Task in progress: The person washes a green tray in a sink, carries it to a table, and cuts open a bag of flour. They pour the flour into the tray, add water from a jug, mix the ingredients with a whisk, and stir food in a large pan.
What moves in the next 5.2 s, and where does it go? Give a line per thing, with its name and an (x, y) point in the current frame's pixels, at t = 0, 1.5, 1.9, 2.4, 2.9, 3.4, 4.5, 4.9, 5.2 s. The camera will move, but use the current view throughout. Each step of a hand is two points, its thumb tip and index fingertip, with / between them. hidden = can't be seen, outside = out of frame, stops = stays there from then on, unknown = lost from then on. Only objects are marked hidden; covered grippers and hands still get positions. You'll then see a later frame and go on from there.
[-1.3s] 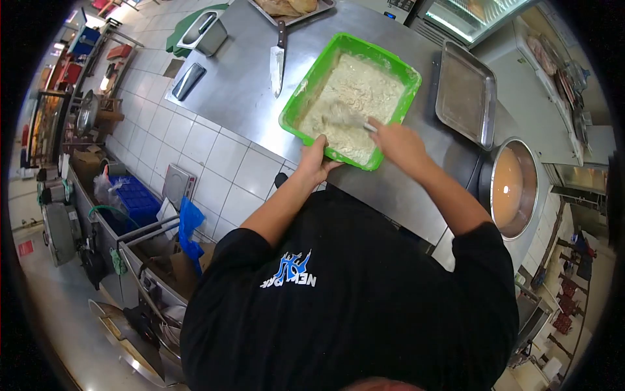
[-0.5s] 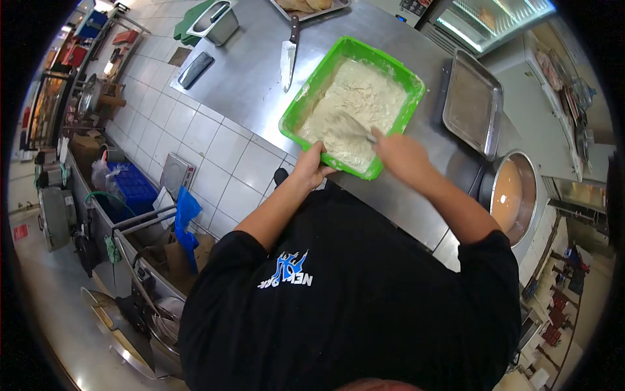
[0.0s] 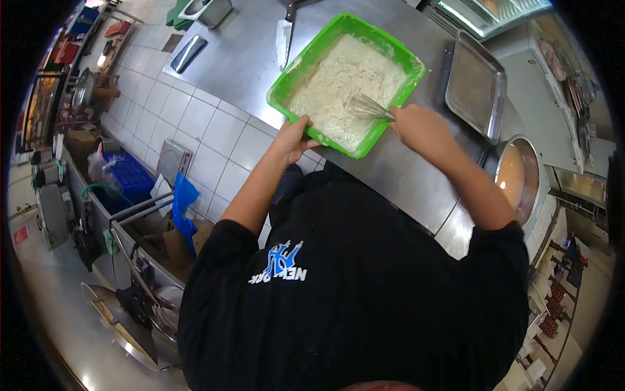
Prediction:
metal wire whisk: (379, 111) (349, 99) (370, 98) (356, 67) (377, 91) (350, 114) (376, 80) (369, 87) (372, 82)
left hand: (311, 120)/(312, 119) (310, 119)/(306, 114) (310, 119)/(294, 110) (312, 121)/(296, 108) (310, 120)/(292, 117) (306, 119)/(293, 117) (307, 119)/(313, 119) stops
right hand: (397, 122)/(395, 110) (374, 122)/(377, 109) (389, 116)/(390, 102) (368, 76)/(366, 71) (399, 100)/(392, 89) (375, 122)/(363, 105) (390, 102)/(386, 85) (392, 106)/(387, 91) (393, 102)/(387, 86)

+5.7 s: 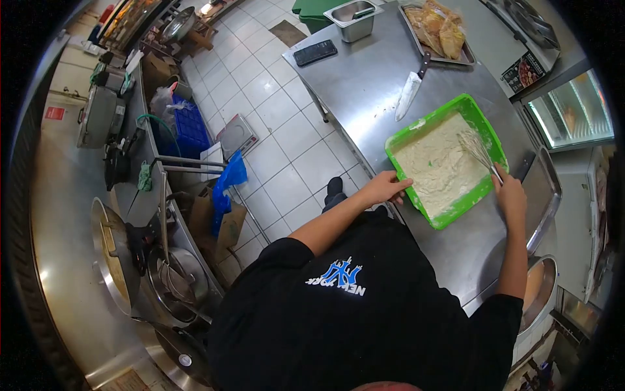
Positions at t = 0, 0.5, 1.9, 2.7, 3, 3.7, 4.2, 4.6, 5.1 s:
metal wire whisk: (487, 161) (442, 187) (469, 161) (458, 188) (455, 168) hidden hidden hidden (447, 169)
left hand: (411, 180)/(406, 188) (372, 157)/(369, 159) (276, 121)/(279, 123) (294, 137)/(295, 142) (286, 135)/(286, 139) (270, 91)/(271, 96) (261, 82)/(263, 87) (263, 77)/(264, 82) (269, 78)/(270, 83)
right hand: (495, 179)/(498, 168) (444, 202)/(453, 196) (467, 175)/(474, 170) (453, 213)/(463, 205) (445, 189)/(461, 188) (346, 5)/outside (336, 9)/(345, 6) (336, 10)/(344, 5) (341, 4)/outside

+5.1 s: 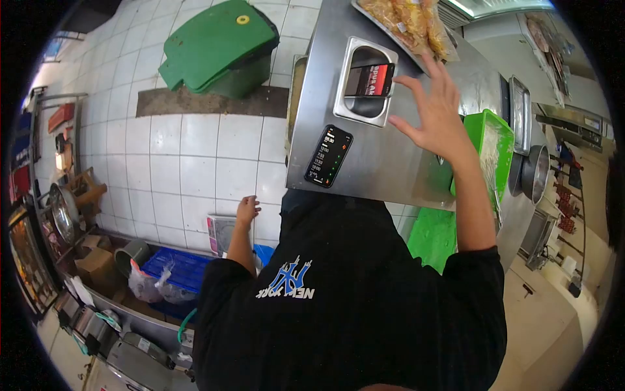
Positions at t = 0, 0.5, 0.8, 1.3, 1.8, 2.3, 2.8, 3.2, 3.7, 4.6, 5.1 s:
metal wire whisk: (495, 195) (495, 195) (502, 190) (505, 199) (503, 186) (493, 199) (514, 216) (490, 205) (492, 186) (505, 197) (508, 205)
green plastic tray: (486, 158) (486, 158) (486, 158) (486, 158) (484, 164) (485, 165) (486, 167) (488, 167) (488, 167) (494, 173) (496, 174)
left hand: (254, 197)/(256, 197) (281, 211)/(280, 218) (382, 198)/(369, 201) (470, 194)/(466, 190) (471, 195)/(468, 192) (468, 192)/(465, 184) (468, 193)/(466, 178) stops
right hand: (400, 115)/(405, 81) (504, 213)/(514, 212) (500, 205)/(504, 202) (508, 210)/(509, 203) (501, 204)/(503, 195) (500, 213)/(502, 203) (520, 222)/(521, 212) (499, 216)/(500, 205) (498, 205)/(499, 192) (501, 214)/(503, 205) (512, 217)/(513, 207)

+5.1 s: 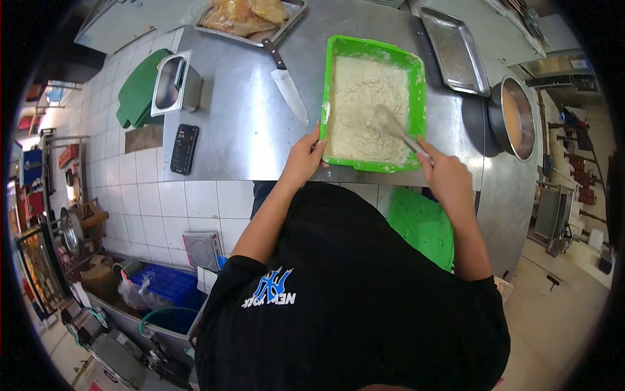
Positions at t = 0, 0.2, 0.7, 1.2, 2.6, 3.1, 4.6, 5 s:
metal wire whisk: (403, 136) (409, 102) hidden hidden (407, 92) (397, 97) (391, 75) (420, 100)
green plastic tray: (373, 104) (345, 122) (345, 122) (345, 122) (345, 122) (345, 122) (375, 108) (378, 114)
left hand: (326, 143)/(324, 125) (290, 152)/(295, 144) (241, 332)/(241, 325) (241, 357)/(242, 351) (241, 357)/(245, 351) (252, 259)/(246, 255) (329, 156)/(315, 148) (328, 153)/(330, 154)
right hand: (424, 154)/(427, 141) (421, 116)/(420, 107) (375, 94)/(387, 88) (301, 160)/(315, 148) (420, 101)/(422, 94) (415, 109)/(409, 96) (413, 81)/(408, 73) (433, 102)/(442, 99)

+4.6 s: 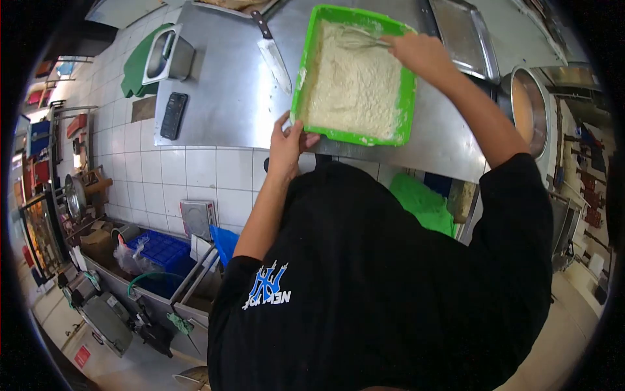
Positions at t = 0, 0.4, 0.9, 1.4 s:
metal wire whisk: (374, 42) (402, 68) (391, 131) (399, 93)
left hand: (300, 122)/(291, 115) (300, 119)/(304, 121) stops
right hand: (397, 49)/(393, 41) (415, 69)/(429, 69) (415, 140)/(408, 130) (410, 115)/(408, 96)

